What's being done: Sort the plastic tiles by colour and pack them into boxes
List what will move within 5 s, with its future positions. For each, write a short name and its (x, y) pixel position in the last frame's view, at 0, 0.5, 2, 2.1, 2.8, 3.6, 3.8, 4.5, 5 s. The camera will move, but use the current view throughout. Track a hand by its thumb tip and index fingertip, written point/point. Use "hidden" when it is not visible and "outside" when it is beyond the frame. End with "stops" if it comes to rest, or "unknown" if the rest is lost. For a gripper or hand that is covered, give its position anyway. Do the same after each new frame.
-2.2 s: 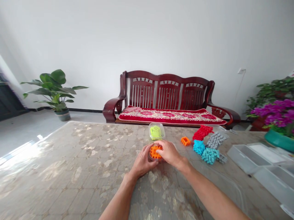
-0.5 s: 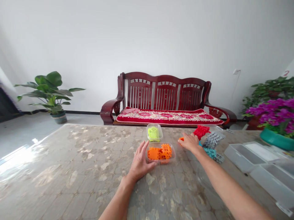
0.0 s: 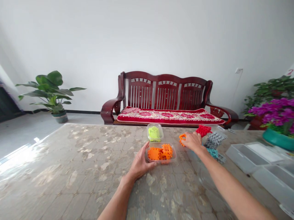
bunch of orange plastic tiles: (183, 139) (169, 150) (164, 153) (164, 153) (165, 152) (168, 152) (168, 152) hidden hidden
small bunch of orange plastic tiles: hidden hidden (184, 143) (184, 143) (184, 143) (179, 141) (174, 137) (162, 150) (164, 149)
right hand: (182, 140)/(184, 137) (171, 150)/(171, 140) (164, 146)/(160, 145) (165, 149)/(162, 145) (170, 147)/(165, 141) (181, 143)/(182, 140) (174, 141)/(174, 136) (163, 149)/(159, 148) (170, 151)/(165, 149)

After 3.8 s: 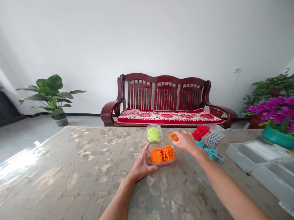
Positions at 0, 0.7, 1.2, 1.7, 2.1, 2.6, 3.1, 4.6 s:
clear rectangular plastic box: (162, 156) (160, 158) (161, 157) (162, 157) (162, 157) (172, 165) (170, 158) (170, 158)
small bunch of orange plastic tiles: (174, 137) (162, 151) (164, 149) (165, 148) hidden hidden hidden hidden
left hand: (155, 167)/(149, 143) (159, 165)/(157, 148) (158, 164)/(159, 150) (161, 165)/(159, 151) (152, 154)/(152, 147) (160, 158)/(163, 158) (160, 148)/(159, 145) (159, 157)/(166, 148)
right hand: (174, 141)/(174, 137) (163, 149)/(159, 148) (169, 152)/(165, 150) (173, 155)/(166, 149) (174, 154)/(173, 146) (175, 161)/(180, 147) (177, 165)/(173, 145) (178, 161)/(179, 148)

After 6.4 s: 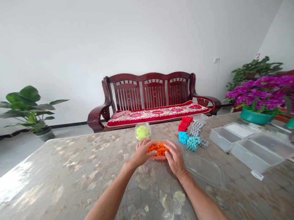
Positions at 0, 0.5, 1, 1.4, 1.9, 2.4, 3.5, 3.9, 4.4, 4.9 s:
orange plastic tile: hidden hidden hidden hidden hidden hidden (163, 147) (165, 139) (164, 149) hidden
left hand: (155, 152)/(155, 145) (150, 148)/(154, 141) (156, 159)/(159, 147) (153, 149)/(155, 142) (157, 148)/(156, 140) (158, 147)/(158, 140) (152, 153)/(149, 141) (151, 155)/(151, 145) (154, 155)/(156, 145) (154, 155)/(157, 147)
right hand: (167, 151)/(164, 145) (167, 151)/(164, 143) (166, 153)/(161, 146) (171, 148)/(169, 141) (165, 145)/(165, 140) (170, 145)/(167, 141) (166, 149)/(164, 150) (170, 140)/(170, 141) (167, 146)/(165, 146) (189, 165)/(188, 161)

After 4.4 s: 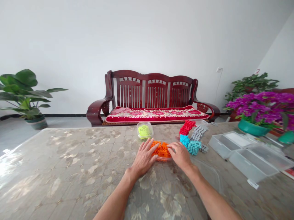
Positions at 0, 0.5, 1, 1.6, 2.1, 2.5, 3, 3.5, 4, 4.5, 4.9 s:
clear plastic lid: (206, 175) (206, 175) (205, 175) (204, 175) (181, 138) (163, 146) (162, 149) (161, 147) stops
left hand: (156, 155)/(159, 145) (156, 155)/(159, 148) (150, 152)/(152, 142) (147, 152)/(149, 149) (146, 150)/(148, 147) (145, 149)/(148, 146) (148, 151)/(149, 146) (147, 148)/(147, 143) (146, 145)/(149, 138) (146, 143)/(149, 139) (146, 144)/(149, 141)
right hand: (169, 148)/(167, 147) (190, 169)/(188, 164) (198, 172)/(195, 173) (198, 173)/(194, 176) (193, 141)/(193, 142) (174, 149)/(174, 151) (174, 161)/(175, 163) (170, 142)/(168, 137) (171, 144)/(167, 139) (171, 144)/(167, 141) (171, 144)/(167, 142)

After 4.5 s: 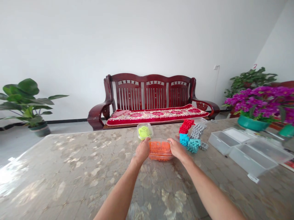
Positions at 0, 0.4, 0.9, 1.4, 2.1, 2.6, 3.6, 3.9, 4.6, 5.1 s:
clear rectangular plastic box: (160, 152) (160, 151) (161, 151) (161, 154) (160, 154) (160, 157) (157, 161) stops
clear plastic lid: (160, 146) (160, 146) (161, 146) (160, 149) (159, 149) (160, 153) (157, 157) stops
left hand: (146, 144)/(149, 140) (146, 145)/(149, 141) (149, 144)/(154, 140) (158, 147)/(156, 140) (156, 145)/(155, 140) (147, 145)/(146, 142) (147, 153)/(148, 155) (147, 155)/(147, 157) (149, 154)/(148, 155) (148, 152)/(151, 155)
right hand: (171, 143)/(167, 141) (171, 144)/(167, 142) (171, 144)/(166, 143) (165, 143)/(161, 139) (160, 144)/(159, 140) (165, 145)/(163, 147) (166, 154)/(162, 155) (166, 153)/(162, 155) (167, 158)/(164, 156) (165, 147)/(164, 150)

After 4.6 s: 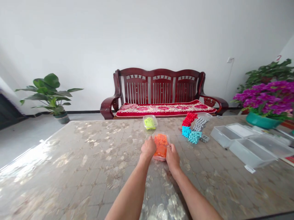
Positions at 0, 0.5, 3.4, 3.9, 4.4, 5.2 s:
left hand: (153, 140)/(153, 141) (153, 138)/(155, 141) (152, 142)/(150, 137) (159, 151)/(154, 139) (159, 152)/(154, 140) (155, 151)/(155, 139)
right hand: (169, 145)/(167, 144) (168, 136)/(167, 139) unknown

